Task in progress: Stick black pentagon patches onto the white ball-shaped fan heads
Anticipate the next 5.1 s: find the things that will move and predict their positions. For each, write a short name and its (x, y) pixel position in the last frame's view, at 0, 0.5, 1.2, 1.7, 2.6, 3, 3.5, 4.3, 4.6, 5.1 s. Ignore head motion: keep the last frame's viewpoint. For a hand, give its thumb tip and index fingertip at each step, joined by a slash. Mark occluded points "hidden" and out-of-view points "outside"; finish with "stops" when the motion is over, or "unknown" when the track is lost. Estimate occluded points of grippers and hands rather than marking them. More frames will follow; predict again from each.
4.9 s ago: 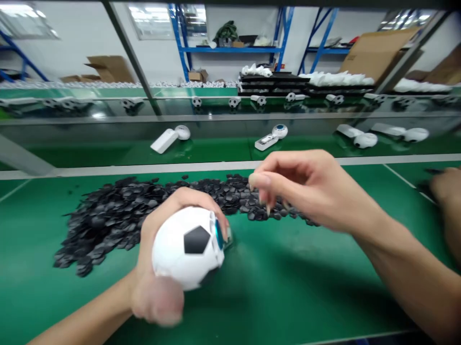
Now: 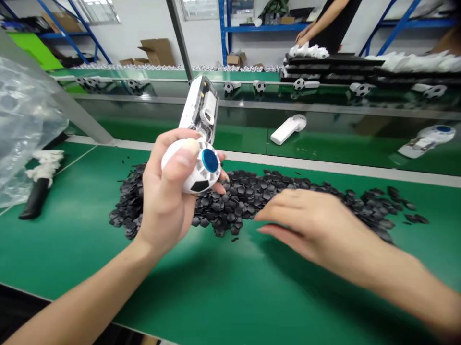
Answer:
white ball-head handheld fan: (196, 139) (194, 145) (217, 132) (239, 152) (217, 168) (235, 99) (228, 114) (237, 125) stops
white ball-head handheld fan: (289, 128) (289, 128) (289, 128) (289, 128) (289, 128) (289, 128) (348, 116) hidden hidden (172, 207)
black pentagon patch: hidden (235, 233) (251, 193) (257, 189) (249, 187) (237, 148) hidden hidden hidden hidden
left hand: (206, 140)/(199, 141) (204, 148)/(203, 145) (245, 180)/(229, 144) (268, 208)/(246, 175) (253, 201)/(240, 200) (257, 127)/(244, 126) (236, 102)/(229, 99) unknown
right hand: (256, 225)/(255, 226) (237, 233)/(239, 230) (261, 199)/(251, 201) (246, 195)/(266, 197) (231, 233)/(220, 171) (294, 118)/(297, 115) (323, 117)/(324, 121) (254, 204)/(269, 225) (249, 244)/(255, 237) (256, 254)/(255, 240)

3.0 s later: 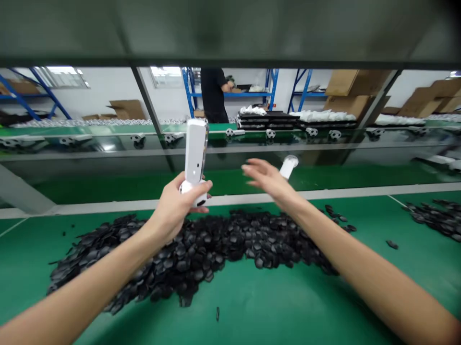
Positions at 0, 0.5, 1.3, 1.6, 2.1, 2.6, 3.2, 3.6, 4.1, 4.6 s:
white ball-head handheld fan: (195, 163) (194, 170) (193, 189) stops
white ball-head handheld fan: (289, 167) (281, 164) hidden hidden (97, 302) (110, 309) outside (122, 334) hidden hidden
small black plastic sliver: (218, 313) (218, 313) (218, 313) (218, 313) (218, 313) (191, 265) (169, 226) hidden hidden hidden
left hand: (214, 183)/(206, 182) (200, 160)/(195, 157) unknown
right hand: (245, 170)/(249, 166) (270, 163)/(272, 164) (217, 259)/(234, 279) (222, 310)/(228, 297) (233, 322)/(230, 302) (232, 295)/(236, 306) (175, 220)/(177, 226) (177, 207)/(174, 211) (198, 306)/(194, 299) (192, 306)/(198, 309)

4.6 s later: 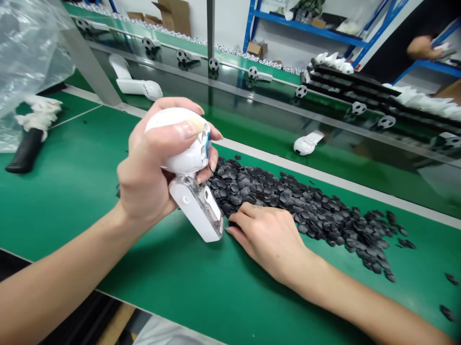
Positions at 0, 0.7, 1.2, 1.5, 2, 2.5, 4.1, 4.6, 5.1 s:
white ball-head handheld fan: (187, 174) (77, 217) (168, 180) (196, 182) (253, 204) (270, 215) (248, 210) (248, 208) (253, 210)
black pentagon patch: hidden hidden (234, 222) (236, 227) (296, 188) (306, 216) (255, 207) (252, 201) (265, 215)
right hand: (234, 226)/(236, 230) (179, 142)/(176, 143) (235, 225)/(236, 221) (239, 228)/(240, 228) (300, 186)/(288, 182) (301, 232)/(305, 222) unknown

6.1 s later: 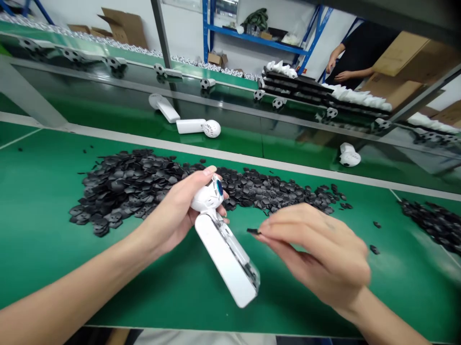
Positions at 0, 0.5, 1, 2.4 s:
white ball-head handheld fan: (220, 235) (226, 248) (231, 241) (228, 256)
black pentagon patch: (211, 197) (219, 198) (227, 198) hidden
black pentagon patch: (253, 231) (224, 218) (229, 218) hidden
left hand: (220, 170)/(219, 183) (234, 186)/(225, 206) (236, 184)/(226, 205) (229, 207)/(224, 217)
right hand: (264, 232)/(262, 241) (233, 221)/(233, 225) (231, 219)/(232, 222) (211, 241)/(234, 231)

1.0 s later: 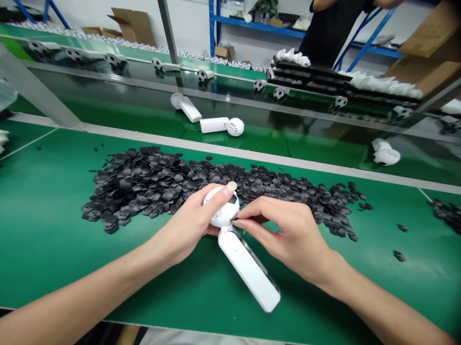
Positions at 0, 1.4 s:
white ball-head handheld fan: (238, 244) (235, 259)
left hand: (242, 183)/(232, 205) (236, 207)/(230, 217)
right hand: (238, 220)/(238, 224) (216, 244)/(241, 232)

